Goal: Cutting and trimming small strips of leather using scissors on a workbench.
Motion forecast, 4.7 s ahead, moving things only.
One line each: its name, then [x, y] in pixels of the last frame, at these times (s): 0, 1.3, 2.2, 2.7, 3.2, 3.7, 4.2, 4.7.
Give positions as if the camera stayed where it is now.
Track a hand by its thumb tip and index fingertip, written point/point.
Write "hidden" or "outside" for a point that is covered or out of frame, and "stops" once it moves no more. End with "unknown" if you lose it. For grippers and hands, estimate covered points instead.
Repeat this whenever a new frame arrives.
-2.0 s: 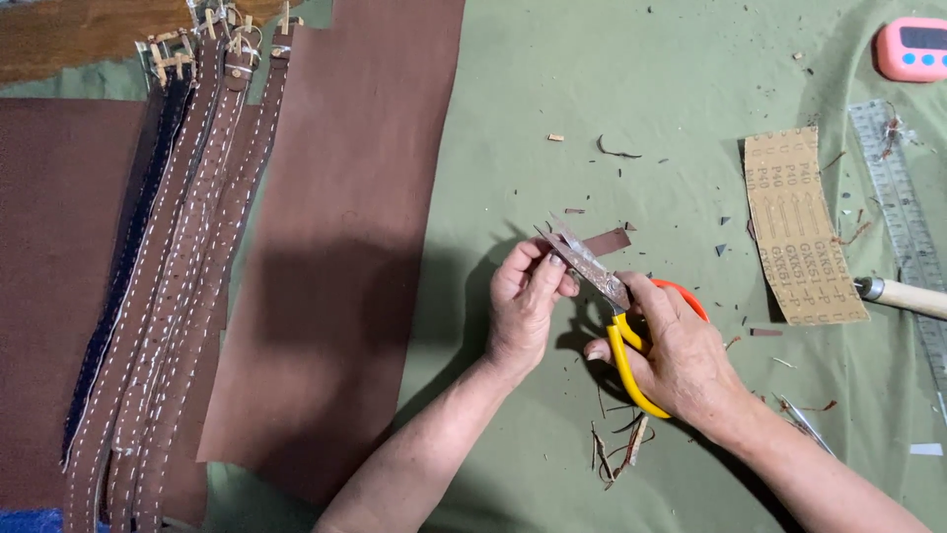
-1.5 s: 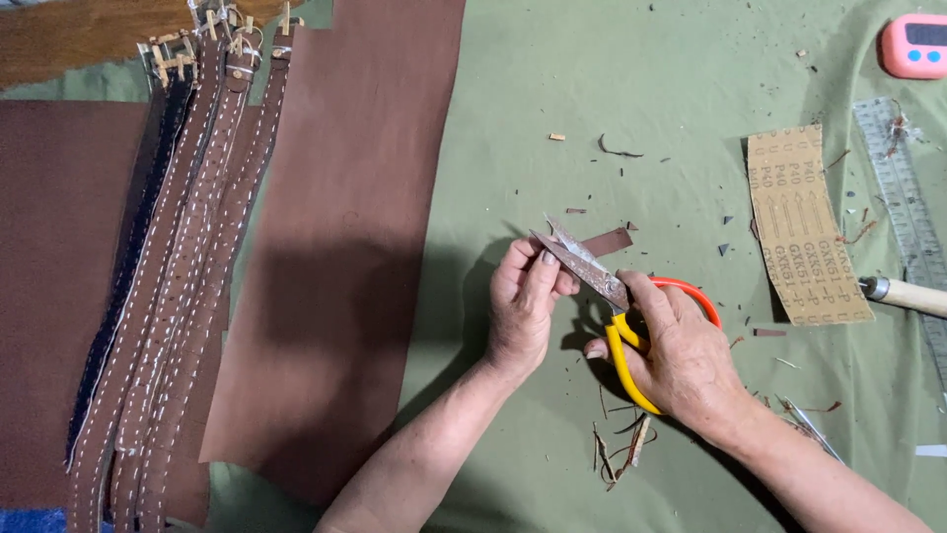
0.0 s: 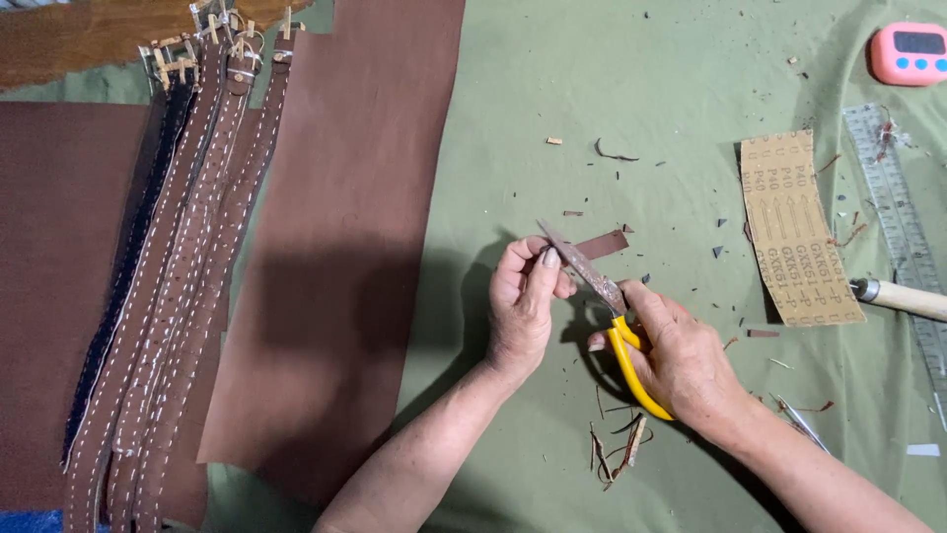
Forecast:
scissors with yellow and orange handles: [616, 303] [665, 274] [618, 300] [616, 298] [616, 296] [672, 262] [679, 266] [653, 274]
tiny dark brown leather piece: [552, 247] [606, 281] [548, 249] [549, 252] [551, 246] [616, 287] [628, 296] [590, 266]
left hand: [548, 254]/[552, 251] [604, 287]/[608, 282] [558, 265]/[568, 257] [557, 260]/[567, 257] [556, 253]/[564, 253] [608, 294]/[609, 285] [627, 308]/[627, 291] [595, 275]/[598, 272]
right hand: [609, 341]/[615, 290] [620, 308]/[645, 251] [587, 348]/[617, 287] [590, 340]/[616, 290] [609, 338]/[613, 276] [639, 307]/[659, 242] [638, 303]/[660, 246] [666, 296]/[629, 284]

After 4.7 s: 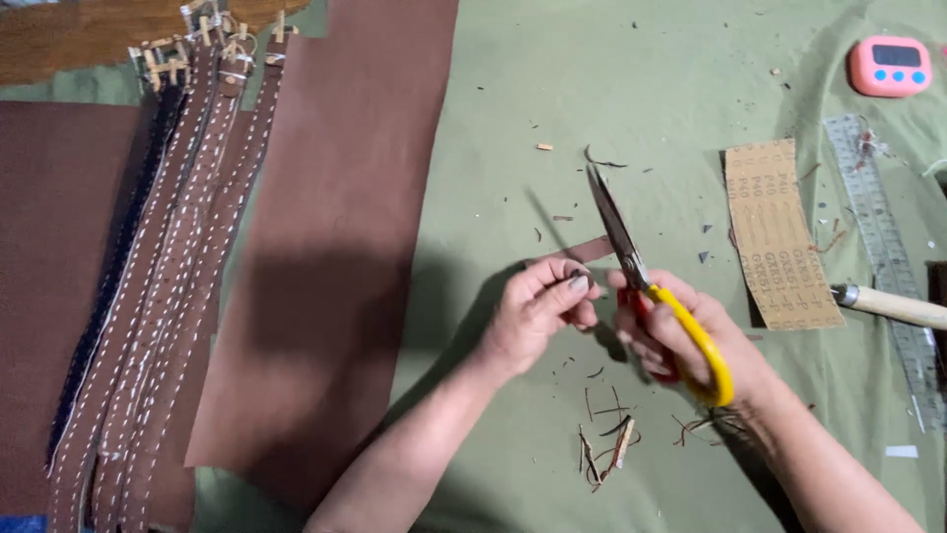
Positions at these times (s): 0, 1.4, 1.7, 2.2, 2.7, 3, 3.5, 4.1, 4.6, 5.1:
scissors with yellow and orange handles: [639, 281] [638, 320] [634, 319] [629, 321] [623, 326] [617, 325] [606, 325] [601, 326] stops
tiny dark brown leather piece: [579, 272] [539, 252] [541, 258] [538, 259] [536, 265] [530, 260] stops
left hand: [583, 281]/[587, 278] [537, 260]/[546, 256] [544, 264]/[548, 266] [540, 268]/[544, 268] [537, 276]/[541, 273] [533, 272]/[535, 269] [526, 265]/[529, 264] stops
right hand: [652, 303]/[616, 291] [706, 320]/[620, 355] [701, 329]/[614, 351] [674, 331]/[619, 361] [665, 333]/[610, 363] [639, 343]/[648, 375] [608, 361]/[600, 361] [607, 349]/[633, 382] [597, 362]/[601, 365] [586, 363]/[610, 375]

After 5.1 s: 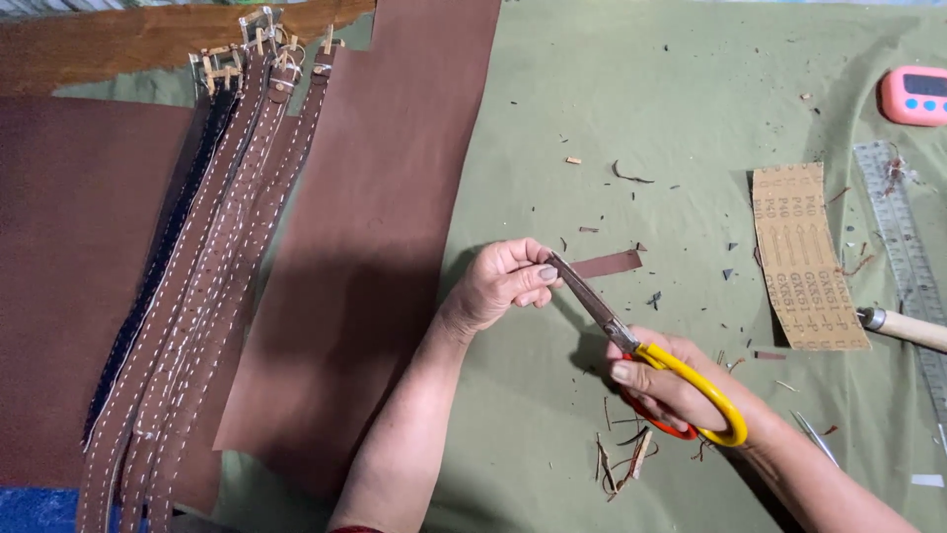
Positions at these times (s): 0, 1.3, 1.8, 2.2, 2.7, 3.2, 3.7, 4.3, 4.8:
scissors with yellow and orange handles: [621, 336] [704, 297] [708, 303] [641, 319] [632, 324] [633, 327] [666, 303] [689, 302] [706, 296]
tiny dark brown leather piece: [550, 264] [639, 318] [614, 293] [562, 255] [569, 274] [571, 277] [597, 284] [636, 324] [646, 319]
left hand: [554, 272]/[554, 272] [632, 330]/[633, 313] [612, 298]/[616, 294] [564, 262]/[569, 265] [577, 279]/[580, 285] [580, 283]/[584, 287] [597, 293]/[598, 289] [626, 336]/[628, 324] [639, 328]/[640, 315]
right hand: [608, 369]/[632, 382] [645, 329]/[669, 280] [648, 329]/[678, 281] [602, 366]/[644, 295] [603, 365]/[634, 301] [604, 364]/[633, 311] [634, 347]/[657, 301] [649, 337]/[668, 280] [657, 328]/[680, 279]

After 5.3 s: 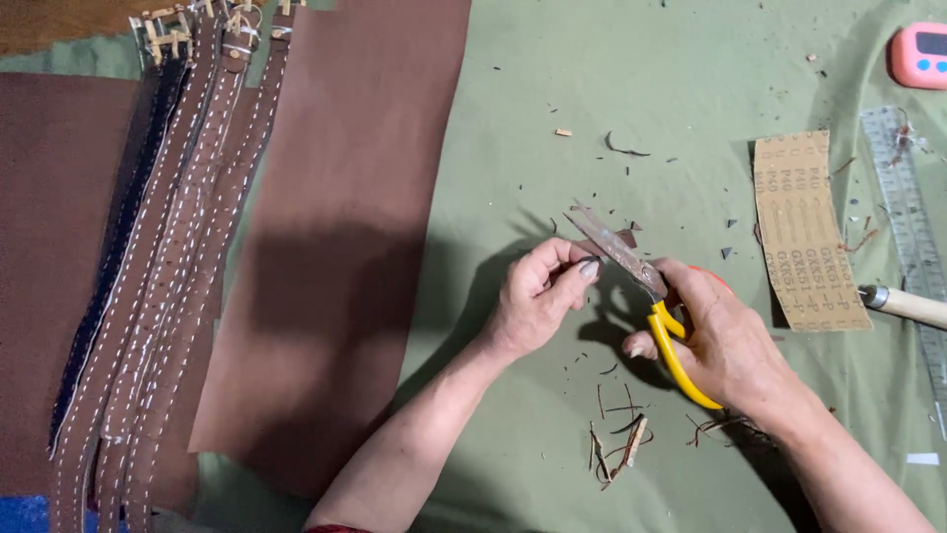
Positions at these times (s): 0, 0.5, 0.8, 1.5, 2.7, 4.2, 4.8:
scissors with yellow and orange handles: [656, 289] [647, 294] [647, 294] [690, 270] [653, 299] [633, 307] [633, 304]
tiny dark brown leather piece: [590, 261] [566, 254] [566, 253] [593, 264] [589, 265] [564, 257] [564, 255]
left hand: [588, 268]/[588, 275] [566, 257]/[574, 253] [570, 259]/[578, 256] [587, 266]/[588, 272] [588, 267]/[600, 264] [570, 261]/[577, 264] [569, 260]/[577, 262]
right hand: [623, 345]/[649, 285] [613, 351]/[642, 293] [624, 342]/[646, 290] [655, 317]/[661, 261] [607, 352]/[652, 283] [604, 350]/[637, 301] [617, 342]/[646, 297]

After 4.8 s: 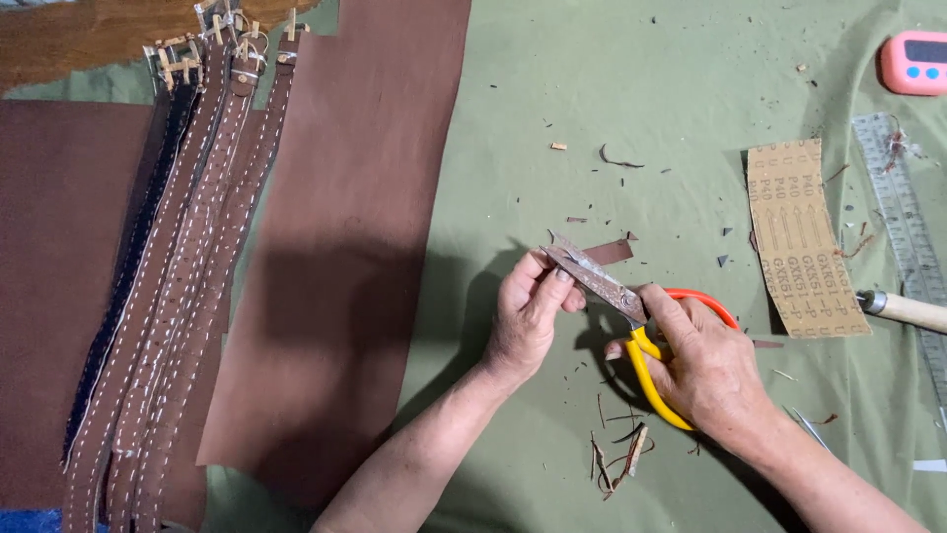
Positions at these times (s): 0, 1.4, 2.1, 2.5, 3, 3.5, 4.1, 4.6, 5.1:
scissors with yellow and orange handles: [633, 312] [692, 296] [691, 290] [665, 297] [653, 303] [656, 307] [654, 305] [701, 273] [688, 292]
tiny dark brown leather piece: [562, 265] [636, 316] [639, 315] [604, 290] [570, 269] [569, 276] [574, 275] [613, 294] [636, 317]
left hand: [567, 269]/[575, 271] [631, 318]/[635, 306] [644, 329]/[638, 313] [611, 299]/[614, 297] [573, 272]/[581, 270] [576, 282]/[583, 280] [579, 282]/[582, 286] [612, 306]/[612, 295] [639, 329]/[635, 315]
right hand: [617, 350]/[645, 305] [644, 332]/[663, 277] [649, 332]/[665, 281] [628, 359]/[656, 276] [634, 377]/[652, 298] [643, 361]/[645, 302] [657, 343]/[651, 302] [658, 331]/[675, 253] [649, 337]/[668, 273]

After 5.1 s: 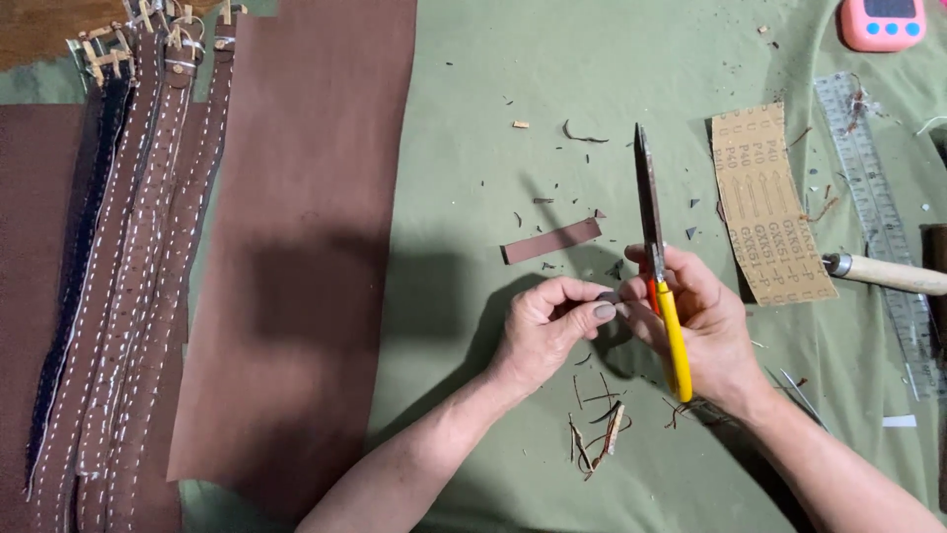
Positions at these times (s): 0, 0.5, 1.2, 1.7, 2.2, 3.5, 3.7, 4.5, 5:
scissors with yellow and orange handles: [657, 269] [626, 265] [683, 304] [715, 274] [713, 152] [616, 169] [612, 166] [612, 167] [628, 171]
tiny dark brown leather piece: [607, 298] [590, 291] [620, 331] [644, 318] [646, 184] [518, 50] [522, 56] [529, 63] [531, 62]
left hand: [610, 310]/[606, 296] [585, 301]/[594, 291] [612, 332]/[613, 315] [641, 328]/[631, 295] [649, 184]/[664, 159] [523, 57]/[533, 52] [526, 63]/[535, 53] [533, 68]/[545, 67] [533, 72]/[551, 67]
right hand: [620, 317]/[637, 251] [617, 306]/[631, 249] [631, 358]/[672, 277] [657, 346]/[696, 230] [651, 225]/[689, 110] [566, 239]/[610, 130] [560, 234]/[609, 130] [564, 232]/[606, 138] [583, 209]/[604, 148]

